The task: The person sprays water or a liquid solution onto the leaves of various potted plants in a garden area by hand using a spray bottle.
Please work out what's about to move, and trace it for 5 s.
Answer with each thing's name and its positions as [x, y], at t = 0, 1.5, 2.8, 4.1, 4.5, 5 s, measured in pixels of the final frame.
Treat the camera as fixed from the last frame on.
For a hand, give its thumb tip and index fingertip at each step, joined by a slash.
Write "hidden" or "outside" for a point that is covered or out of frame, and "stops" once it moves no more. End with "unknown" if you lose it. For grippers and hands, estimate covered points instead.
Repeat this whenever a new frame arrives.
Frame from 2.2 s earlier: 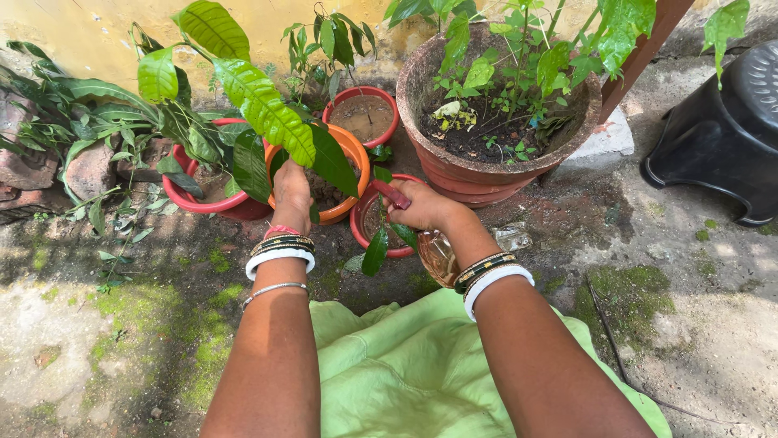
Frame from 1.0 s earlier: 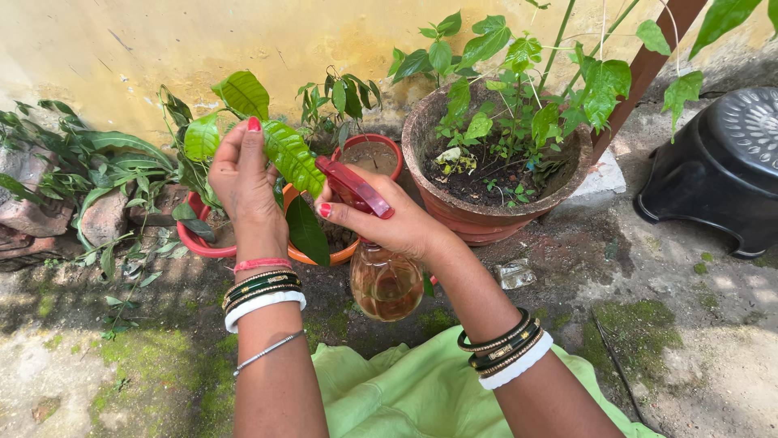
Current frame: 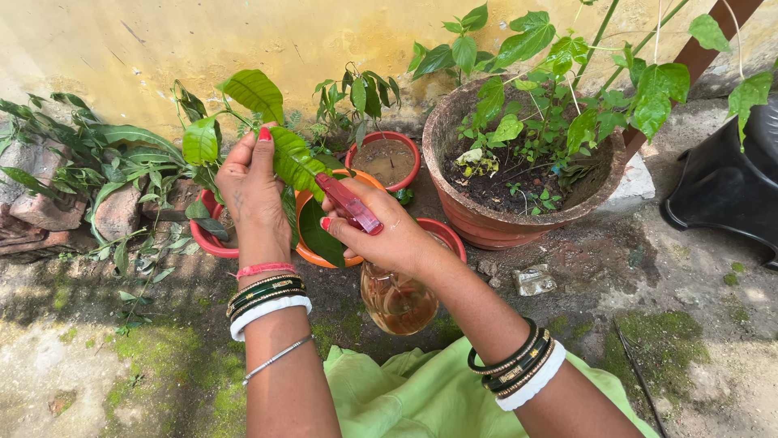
amber spray bottle with red trigger head: [391, 275] [410, 268] [422, 266] [414, 272] [407, 258] [414, 250]
sapling with broad bright green leaves: [280, 147] [283, 148] [278, 151] [279, 165] [288, 152] [321, 177]
left hand: [265, 135]/[272, 131] [261, 135]/[285, 147] [250, 134]/[273, 141] [197, 131]/[242, 138] [148, 153]/[215, 123] [274, 120]/[284, 108]
right hand: [326, 226]/[325, 205] [350, 222]/[342, 196] [365, 227]/[357, 191] [354, 244]/[348, 214] [357, 215]/[352, 190] [367, 198]/[363, 169]

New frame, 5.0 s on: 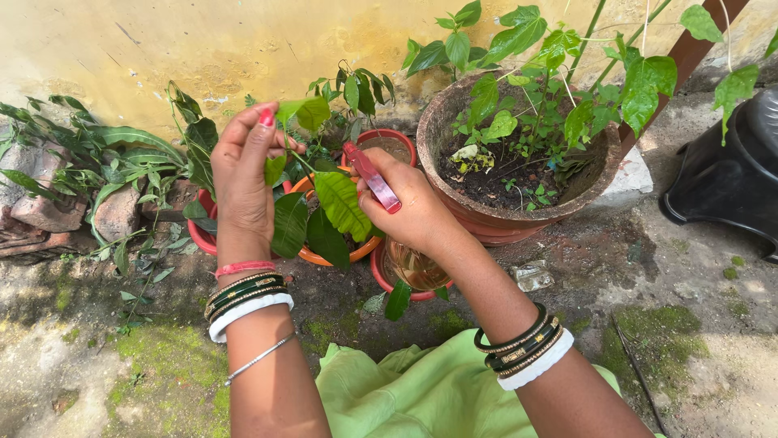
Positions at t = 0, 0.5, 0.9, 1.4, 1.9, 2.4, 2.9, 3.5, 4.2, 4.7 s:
sapling with broad bright green leaves: [314, 174] [317, 191] [325, 188] [317, 199] [315, 182] [277, 159] [287, 155] [303, 169] [294, 166] [292, 167]
left hand: [265, 117]/[275, 105] [274, 119]/[299, 126] [301, 140]/[273, 98] [292, 139]/[296, 125] [208, 115]/[271, 104] [164, 114]/[170, 121] [253, 123]/[229, 117] [249, 136]/[243, 118] [245, 143]/[256, 133] [235, 145]/[243, 132]
right hand: [362, 194]/[357, 165] [374, 188]/[370, 164] [362, 204]/[354, 179] [360, 203]/[351, 179] [361, 207]/[350, 186] [361, 205]/[353, 187] [359, 205]/[352, 186] [355, 199]/[346, 177] [359, 209]/[349, 189] [365, 212]/[355, 192]

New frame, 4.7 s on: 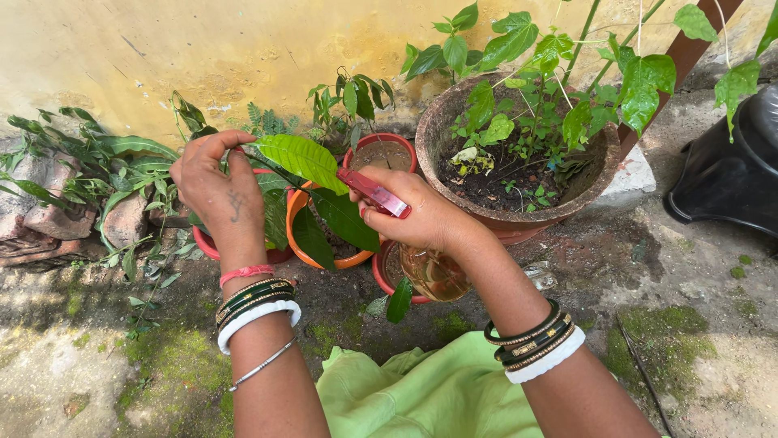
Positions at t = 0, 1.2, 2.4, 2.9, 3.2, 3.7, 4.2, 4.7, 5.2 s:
amber spray bottle with red trigger head: [423, 254] [436, 255] [442, 254] [435, 253] [416, 256] [402, 261] [404, 257] [415, 257] [420, 258]
sapling with broad bright green leaves: [294, 174] [288, 178] [287, 176] [288, 167] stops
left hand: [239, 153]/[247, 140] [222, 153]/[232, 140] [222, 155]/[223, 139] [219, 137]/[234, 139] [229, 137]/[246, 135] [240, 140]/[261, 135] [239, 137]/[262, 136] [298, 158]/[285, 150] [283, 153]/[272, 149]
right hand: [365, 217]/[355, 197] [380, 222]/[367, 201] [384, 222]/[370, 192] [377, 218]/[369, 197] [358, 224]/[346, 205] [341, 226]/[328, 207] [347, 223]/[331, 199] [355, 222]/[343, 201] [359, 225]/[348, 208]

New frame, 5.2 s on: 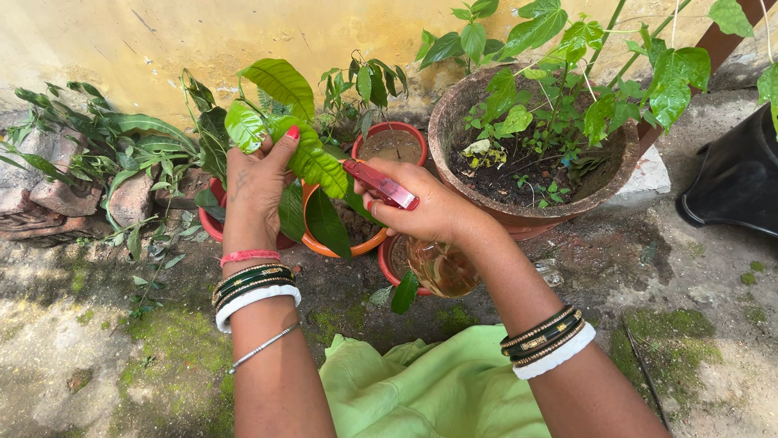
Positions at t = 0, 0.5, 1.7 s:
amber spray bottle with red trigger head: [432, 247] [434, 245] [451, 245]
left hand: [294, 134]/[284, 131] [287, 128]/[272, 127] [323, 154]/[324, 150]
right hand: [370, 211]/[360, 194] [374, 210]/[360, 190] [390, 209]/[377, 184]

